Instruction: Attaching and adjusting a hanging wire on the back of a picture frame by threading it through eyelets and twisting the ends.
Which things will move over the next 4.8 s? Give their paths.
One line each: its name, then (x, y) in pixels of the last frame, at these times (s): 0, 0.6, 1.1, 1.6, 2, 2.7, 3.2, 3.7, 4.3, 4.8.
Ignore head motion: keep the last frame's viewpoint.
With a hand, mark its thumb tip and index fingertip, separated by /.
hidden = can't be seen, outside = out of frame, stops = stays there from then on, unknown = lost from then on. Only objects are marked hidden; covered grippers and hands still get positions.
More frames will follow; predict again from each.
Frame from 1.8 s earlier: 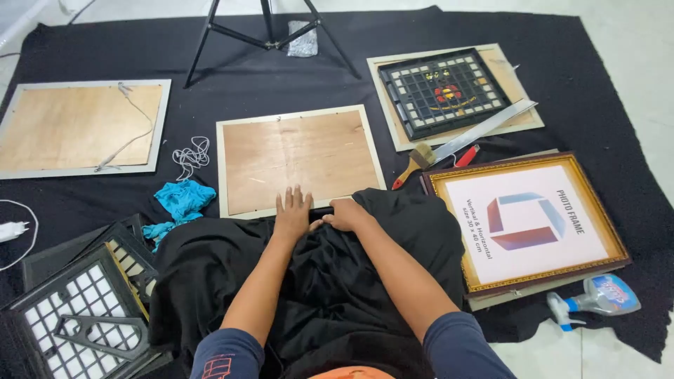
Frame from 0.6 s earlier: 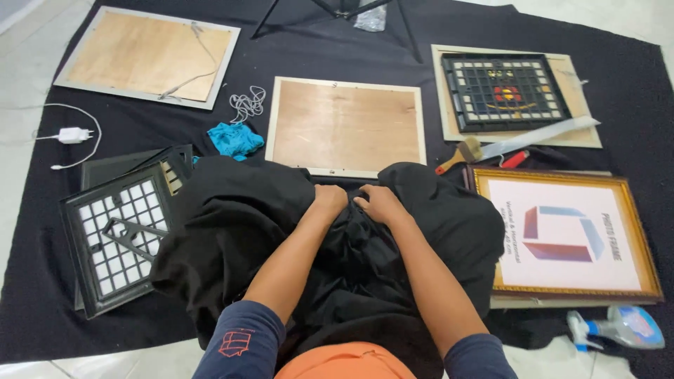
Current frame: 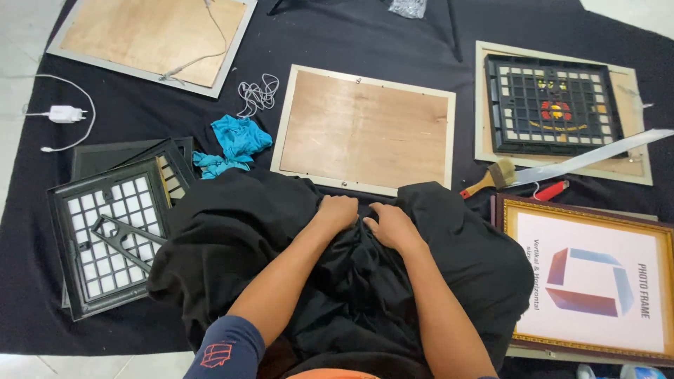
white hanging cord: (258, 95) (258, 95) (260, 87) (309, 126) (374, 124) (370, 129) (368, 139) (365, 149) (369, 150) (374, 152)
left hand: (355, 213)/(350, 211) (278, 128)/(267, 121) (265, 86)/(239, 63) (354, 162)/(358, 155) (312, 109)/(309, 122) (336, 183)/(327, 176) (332, 190)/(327, 189) (324, 196)/(322, 193) (340, 104)/(322, 89) (343, 108)/(337, 93)
right hand: (368, 218)/(372, 207) (386, 152)/(390, 140) (372, 167)/(375, 158) (361, 166)/(357, 173) (530, 134)/(512, 132) (402, 155)/(410, 135) (387, 157)/(388, 146) (425, 125)/(425, 123) (418, 131)/(419, 126) (414, 130)/(413, 129)

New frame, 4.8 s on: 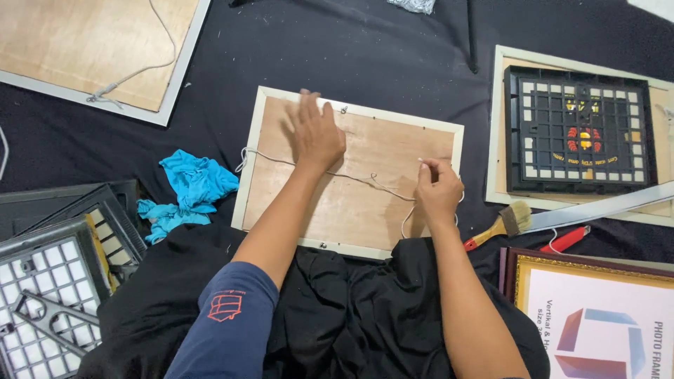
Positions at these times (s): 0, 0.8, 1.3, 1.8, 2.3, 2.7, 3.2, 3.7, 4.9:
white picture frame with plywood back: (349, 173) (349, 173) (349, 173) (349, 173) (349, 173) (349, 173) (349, 173) (349, 173) (363, 152)
white hanging cord: (372, 184) (379, 181) (378, 188) (375, 185) (378, 184) (378, 184) (381, 191) (435, 197) (421, 157)
left hand: (333, 130)/(326, 108) (347, 116)/(343, 115) (348, 115)/(343, 111) (352, 114)/(345, 110) (353, 116)/(344, 113) (351, 116)/(344, 112) (350, 121)/(342, 105) (270, 164)/(261, 126) (269, 136)/(245, 138)
right hand: (425, 167)/(424, 164) (400, 178)/(402, 176) (396, 183)/(397, 181) (389, 149)/(390, 147) (372, 105)/(368, 103) (368, 106)/(363, 104) (454, 153)/(450, 144) outside (463, 185)/(479, 193)

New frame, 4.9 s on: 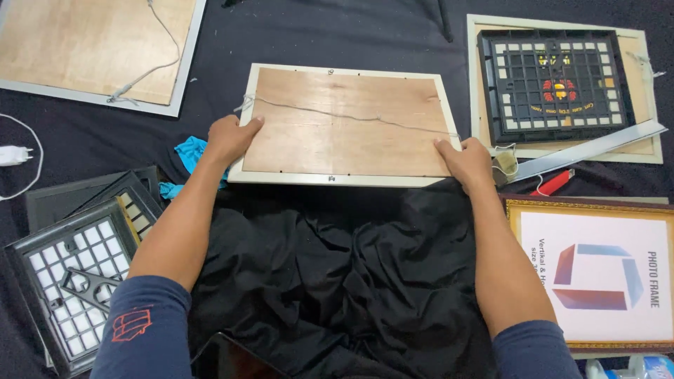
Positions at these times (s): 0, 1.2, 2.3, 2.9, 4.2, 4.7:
white picture frame with plywood back: (345, 123) (370, 227) (365, 269) stops
white hanging cord: (400, 125) (435, 205) (421, 245) (428, 235) stops
left hand: (259, 119)/(239, 126) (262, 211)/(228, 221) (338, 209)/(341, 198) (352, 191)/(349, 184) stops
right hand: (441, 144)/(457, 152) (503, 277)/(523, 276) (541, 303)/(532, 271) (374, 194)/(371, 180) (373, 174)/(370, 170) (369, 179)/(367, 174)

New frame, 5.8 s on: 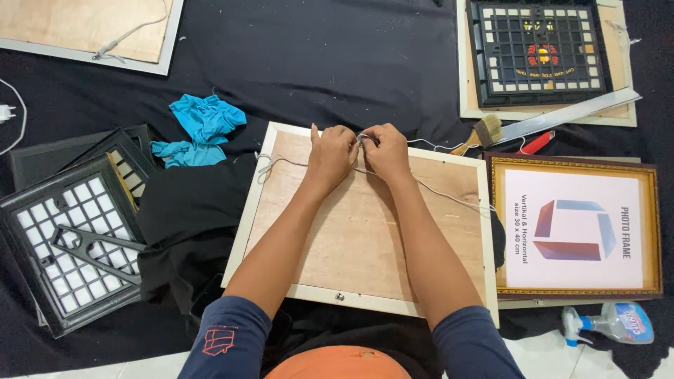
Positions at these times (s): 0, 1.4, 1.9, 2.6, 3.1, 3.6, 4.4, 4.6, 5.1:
white hanging cord: (427, 187) (433, 192) (392, 174) (356, 201) (328, 209) (359, 235) (362, 231) (364, 229) (356, 229)
left hand: (357, 145)/(353, 145) (350, 140)/(344, 142) (318, 182)/(329, 181) (351, 238)/(350, 243) (325, 222)/(322, 227) (357, 244)/(354, 253) (361, 262)/(355, 264) (363, 261)/(355, 271) (349, 185)/(356, 192)
right hand: (366, 141)/(363, 135) (374, 150)/(368, 131) (405, 227)/(393, 202) (368, 191)/(374, 191) (399, 200)/(399, 201) (612, 333)/(630, 334) (366, 207)/(363, 210) (370, 204)/(367, 204) (354, 216)/(353, 218)

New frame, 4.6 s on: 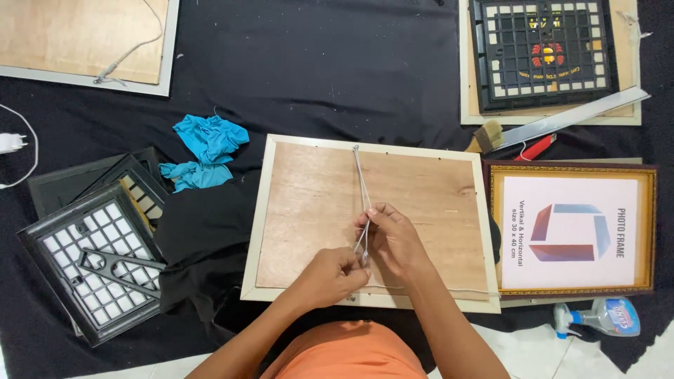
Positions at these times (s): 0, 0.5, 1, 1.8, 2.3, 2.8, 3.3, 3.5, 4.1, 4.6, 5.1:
left hand: (363, 271)/(355, 279) (350, 190)/(356, 195) (354, 195)/(357, 201) (360, 203)/(360, 207) (356, 202)/(360, 206) (356, 202)/(359, 206) (355, 200)/(359, 205) (358, 200)/(361, 206) (354, 206)/(360, 210) stops
right hand: (371, 212)/(367, 211) (355, 225)/(353, 225) (397, 165)/(404, 155) (361, 232)/(365, 231) (370, 233)/(369, 226) (376, 234)/(370, 231) (368, 247)/(363, 242) (367, 209)/(368, 211) (358, 200)/(356, 196) stops

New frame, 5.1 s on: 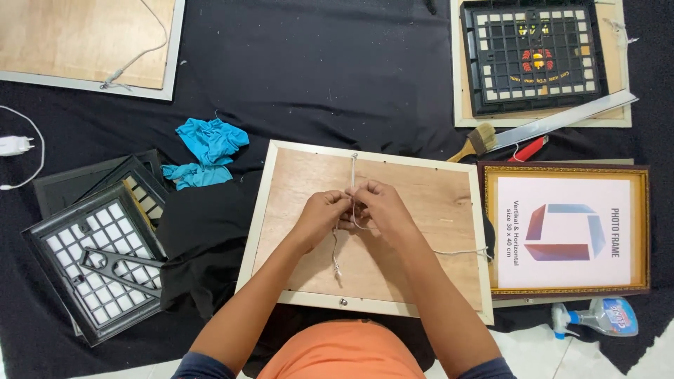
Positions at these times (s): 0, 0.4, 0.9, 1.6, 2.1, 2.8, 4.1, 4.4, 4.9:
white hanging cord: (356, 223) (353, 221) (356, 219) (345, 219) (337, 216) (334, 218) (352, 216) (344, 207) (343, 210)
left hand: (350, 204)/(356, 208) (348, 188)/(348, 193) (350, 192)/(349, 197) (348, 203)/(349, 205) (334, 200)/(335, 208) (333, 198)/(335, 204) (341, 203)/(343, 200) (336, 193)/(340, 197) (337, 191)/(339, 198)
right hand: (353, 194)/(352, 195) (351, 196)/(350, 197) (363, 212)/(362, 197) (338, 246)/(331, 241) (355, 251)/(351, 251) (344, 254)/(342, 257) (320, 162)/(319, 163) (358, 193)/(361, 190) (368, 200)/(355, 189)

